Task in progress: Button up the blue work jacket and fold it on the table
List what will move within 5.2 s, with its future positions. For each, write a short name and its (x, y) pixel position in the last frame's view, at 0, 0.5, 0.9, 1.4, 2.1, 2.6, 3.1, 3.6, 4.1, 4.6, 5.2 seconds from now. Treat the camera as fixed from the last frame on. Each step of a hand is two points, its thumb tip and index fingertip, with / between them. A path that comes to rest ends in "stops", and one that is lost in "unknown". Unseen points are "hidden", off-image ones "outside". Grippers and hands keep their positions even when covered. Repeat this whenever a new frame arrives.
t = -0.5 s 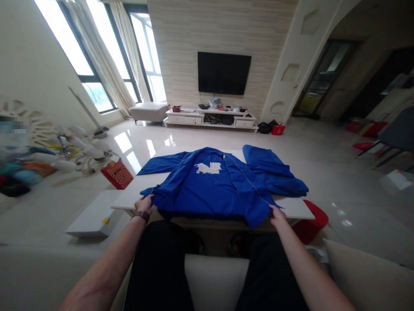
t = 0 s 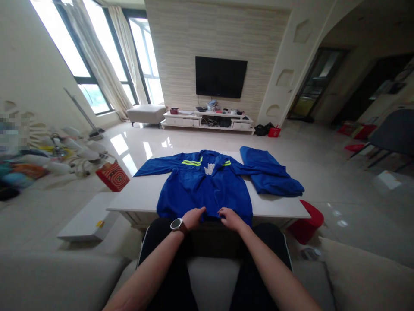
left hand: (200, 222)/(207, 213) (204, 226)/(202, 223) (203, 221)/(202, 222) (210, 222)/(204, 223) (212, 220)/(207, 220) (212, 221)/(207, 222) (214, 221)/(208, 221) (215, 220)/(213, 223) (213, 220)/(211, 224) (216, 224)/(212, 228) (214, 225)/(211, 224)
right hand: (222, 220)/(217, 219) (220, 226)/(215, 227) (220, 224)/(215, 222) (219, 222)/(214, 220) (216, 216)/(215, 219) (215, 217)/(214, 219) stops

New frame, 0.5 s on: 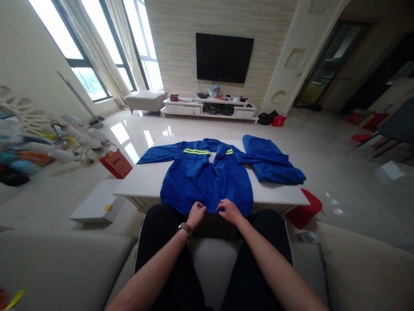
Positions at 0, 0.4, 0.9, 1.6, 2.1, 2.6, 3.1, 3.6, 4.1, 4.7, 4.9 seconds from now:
left hand: (206, 210)/(204, 208) (205, 206)/(204, 208) (212, 207)/(206, 208) (213, 205)/(209, 205) (214, 206)/(209, 207) (215, 206)/(210, 206) (216, 206)/(215, 208) stops
right hand: (221, 211)/(216, 211) (222, 209)/(217, 207) (220, 207)/(215, 206) (217, 202)/(217, 205) stops

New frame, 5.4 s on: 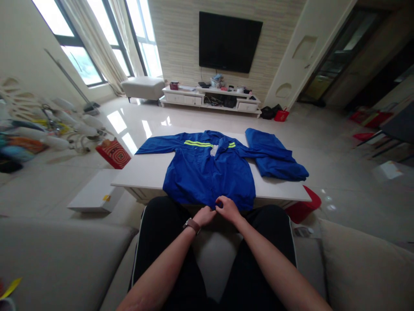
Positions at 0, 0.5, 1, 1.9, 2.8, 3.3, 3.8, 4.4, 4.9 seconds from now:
left hand: (215, 210)/(211, 212) (206, 192)/(208, 188) (208, 191)/(208, 189) (214, 179)/(212, 181) (212, 178)/(211, 181) (213, 178)/(209, 178) (212, 175)/(208, 175) stops
right hand: (217, 207)/(216, 205) (217, 188)/(213, 187) (215, 186)/(212, 187) (214, 180)/(212, 179) (214, 180)/(212, 181) stops

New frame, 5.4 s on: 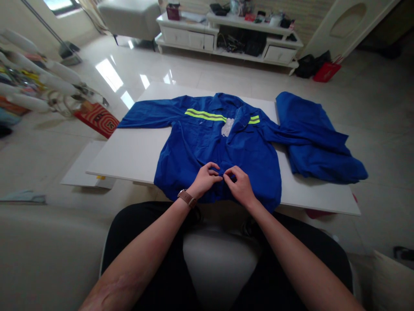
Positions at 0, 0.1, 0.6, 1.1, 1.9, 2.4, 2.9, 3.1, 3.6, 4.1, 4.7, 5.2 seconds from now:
blue work jacket with reflective stripes: (221, 149) (221, 150) (221, 150) (219, 158) stops
left hand: (223, 180)/(219, 169) (224, 180)/(220, 170) (209, 174)/(208, 161) (209, 174)/(208, 173) (215, 182)/(216, 181) (218, 179)/(219, 180) (224, 175)/(220, 176) (223, 174)/(218, 175) (224, 173)/(217, 174) (223, 174)/(219, 174) (225, 174)/(219, 173) (221, 175)/(217, 173)
right hand: (225, 175)/(225, 178) (225, 174)/(226, 177) (225, 179)/(223, 174) (227, 182)/(225, 181) (224, 184)/(221, 185) (221, 181)/(217, 183) (222, 180)/(221, 175) (223, 178)/(223, 176) (225, 178)/(224, 181) (225, 179)/(225, 181) (226, 176)/(223, 176) (224, 176)/(223, 176)

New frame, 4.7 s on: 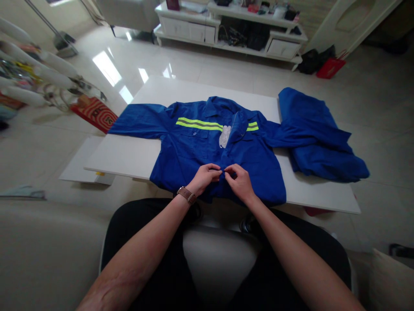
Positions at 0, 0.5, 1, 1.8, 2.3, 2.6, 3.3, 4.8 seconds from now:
left hand: (225, 171)/(220, 170) (221, 172)/(217, 170) (222, 173)/(219, 171) (221, 173)/(219, 170) (220, 171)/(216, 165) (224, 173)/(219, 165) (220, 177)/(220, 168) (212, 167)/(214, 169)

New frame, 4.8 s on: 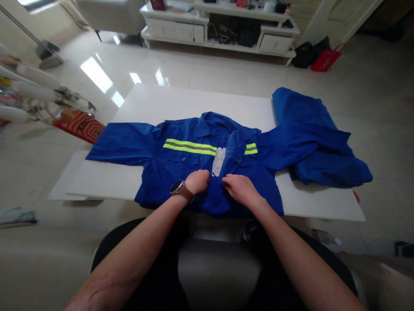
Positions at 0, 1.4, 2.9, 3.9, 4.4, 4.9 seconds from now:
blue work jacket with reflective stripes: (214, 176) (217, 178) (216, 178) (218, 181) (217, 185) (219, 184)
left hand: (204, 182)/(207, 184) (219, 182)/(219, 183) (217, 180)/(219, 178) (219, 188)/(222, 179) (215, 175)/(217, 172) (216, 175)/(219, 171)
right hand: (226, 185)/(224, 188) (226, 182)/(223, 182) (221, 184)/(220, 185) (228, 172)/(231, 166) (234, 168)/(235, 160) (235, 174)/(234, 165)

